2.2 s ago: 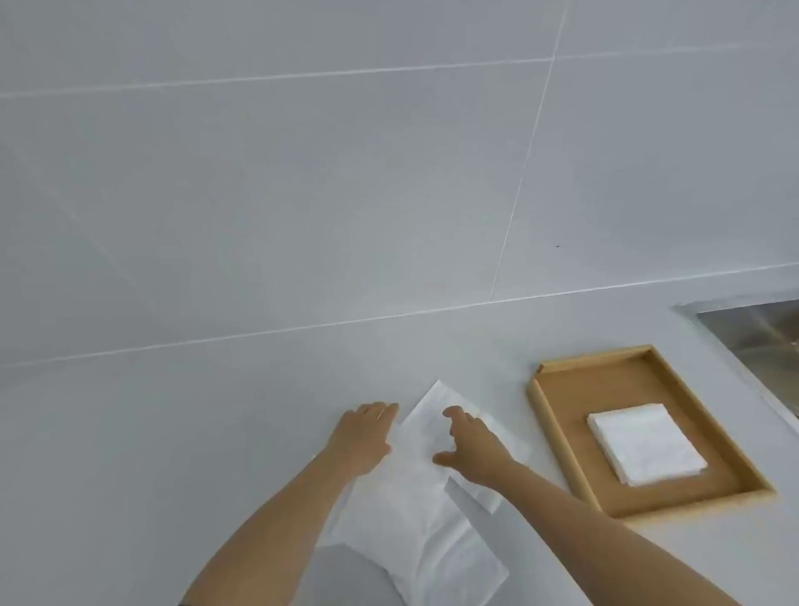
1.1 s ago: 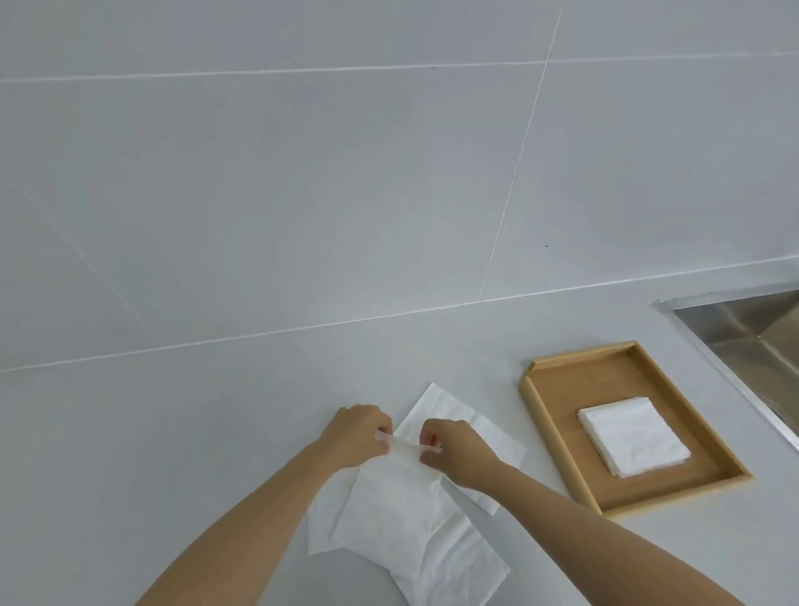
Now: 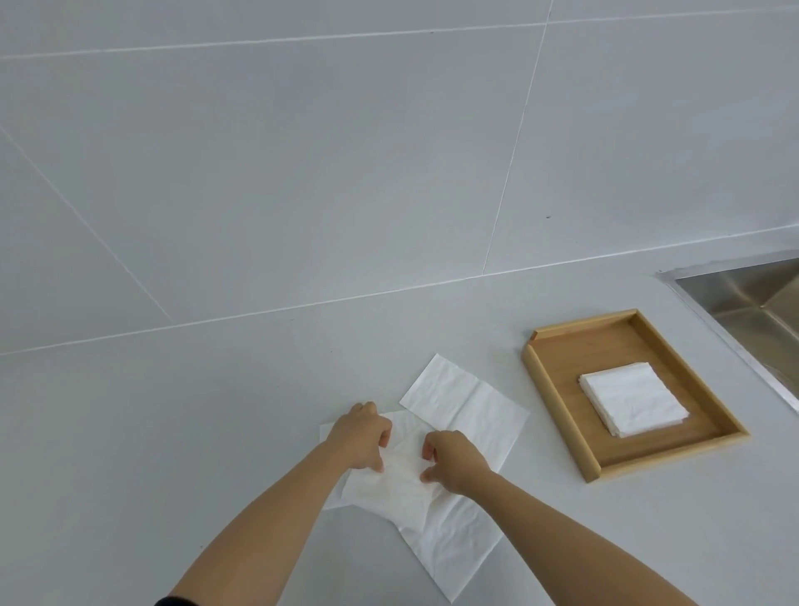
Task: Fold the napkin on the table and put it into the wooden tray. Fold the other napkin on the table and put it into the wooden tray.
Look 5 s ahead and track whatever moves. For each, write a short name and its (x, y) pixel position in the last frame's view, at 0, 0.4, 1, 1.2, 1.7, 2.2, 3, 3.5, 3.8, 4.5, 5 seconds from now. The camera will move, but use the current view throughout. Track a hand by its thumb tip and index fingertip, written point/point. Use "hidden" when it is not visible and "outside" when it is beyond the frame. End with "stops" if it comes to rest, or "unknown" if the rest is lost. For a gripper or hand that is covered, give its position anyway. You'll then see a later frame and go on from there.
white paper napkin: (393, 487) (419, 448) (612, 375) (644, 382) (641, 398) (636, 390) stops
white paper napkin: (466, 410) (466, 410) (466, 410) (466, 410) (466, 410) (466, 410) (466, 410) (479, 410) (473, 392) (472, 402) (477, 414)
left hand: (384, 462)/(382, 443) (395, 423)/(397, 417) (570, 357)/(571, 345) (591, 371)/(600, 361) (603, 392)/(597, 375) (595, 367)/(583, 343) (437, 398)/(403, 366) (439, 400)/(436, 391) (437, 368)/(442, 366) (445, 386)/(436, 394) (456, 408)/(437, 386)
right hand: (421, 474)/(426, 461) (446, 427)/(459, 425) (629, 367)/(632, 340) (658, 373)/(665, 350) (669, 389)/(649, 374) (648, 365)/(640, 340) (477, 375)/(466, 328) (453, 382)/(431, 346) (472, 341)/(463, 342) (472, 365)/(472, 355) (479, 396)/(469, 374)

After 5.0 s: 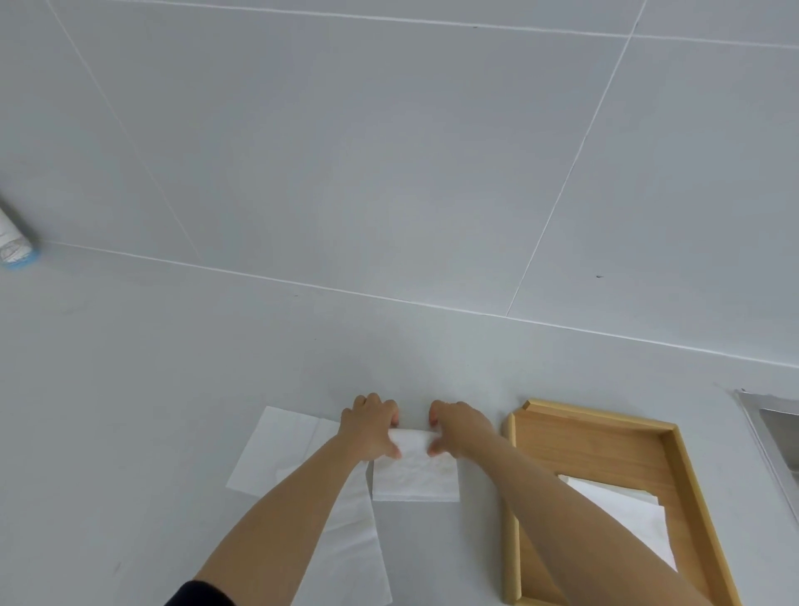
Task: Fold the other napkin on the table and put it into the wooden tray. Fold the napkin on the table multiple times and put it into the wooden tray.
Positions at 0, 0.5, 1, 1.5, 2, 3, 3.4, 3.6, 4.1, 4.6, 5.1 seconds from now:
white paper napkin: (416, 466) (430, 435) (570, 470) (626, 537) (621, 536) (612, 538) stops
white paper napkin: (341, 537) (341, 537) (341, 537) (341, 537) (341, 537) (341, 537) (327, 548) (325, 550) (320, 561) (314, 588) (316, 581)
left hand: (399, 450)/(393, 418) (401, 424)/(397, 420) (524, 423)/(537, 409) (579, 502)/(582, 482) (583, 513)/(576, 475) (300, 492)/(290, 429) (288, 511)/(288, 472) (282, 510)/(290, 476) (292, 504)/(286, 500) (289, 526)/(282, 535) (289, 516)/(280, 528)
right hand: (429, 447)/(433, 420) (455, 422)/(462, 421) (595, 456)/(604, 446) (663, 510)/(656, 515) (653, 506)/(633, 489) (336, 493)/(347, 411) (333, 506)/(327, 446) (334, 511)/(331, 458) (343, 501)/(343, 446) (358, 504)/(355, 507) (361, 485)/(358, 483)

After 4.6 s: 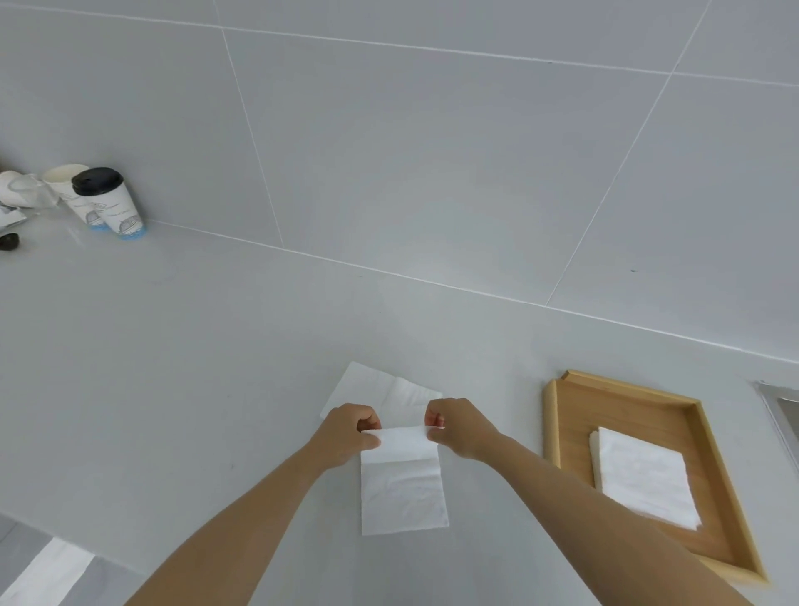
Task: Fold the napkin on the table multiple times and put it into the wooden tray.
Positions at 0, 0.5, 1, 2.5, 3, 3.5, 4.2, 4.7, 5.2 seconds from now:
white paper napkin: (403, 477) (403, 475) (402, 466) (404, 500) (404, 499) (404, 502) (575, 424) (648, 477) (647, 478)
left hand: (375, 440)/(376, 439) (374, 433)/(372, 436) (367, 420)/(368, 416) (372, 511)/(374, 493) (390, 478)/(388, 436) (390, 484)/(386, 472) (540, 406)/(547, 389) (614, 462)/(615, 429) (607, 444)/(607, 407)
right hand: (431, 429)/(429, 431) (433, 416)/(428, 417) (421, 412)/(415, 398) (430, 504)/(436, 490) (423, 480)/(429, 442) (430, 496)/(431, 478) (597, 421)/(601, 386) (691, 498)/(680, 466) (670, 460)/(675, 439)

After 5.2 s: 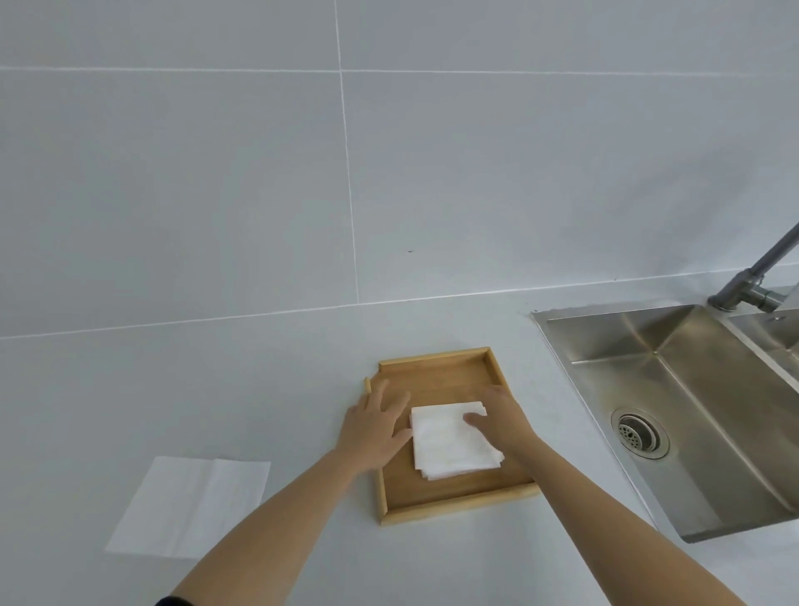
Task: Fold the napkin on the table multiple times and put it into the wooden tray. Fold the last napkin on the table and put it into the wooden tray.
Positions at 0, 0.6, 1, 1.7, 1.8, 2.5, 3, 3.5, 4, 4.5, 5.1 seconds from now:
white paper napkin: (191, 506) (191, 506) (191, 506) (177, 513) (164, 503) (156, 505) (164, 506) (179, 513) (228, 426) (396, 399) (452, 439)
left hand: (409, 423)/(406, 387) (199, 450)/(184, 406) (146, 520)/(105, 485) (118, 510)/(112, 504) (112, 496)/(121, 481) (124, 545)/(132, 533) (132, 513)/(118, 478) (143, 523)/(138, 515) (195, 434)/(185, 423) (362, 400)/(367, 382) (417, 442)/(417, 410)
right hand: (463, 413)/(467, 391) (266, 423)/(286, 371) (184, 477)/(202, 420) (165, 477)/(150, 437) (170, 451)/(158, 433) (185, 491)/(188, 486) (179, 486)/(167, 435) (198, 501)/(207, 474) (261, 414)/(255, 384) (426, 389)/(413, 379) (486, 436)/(473, 407)

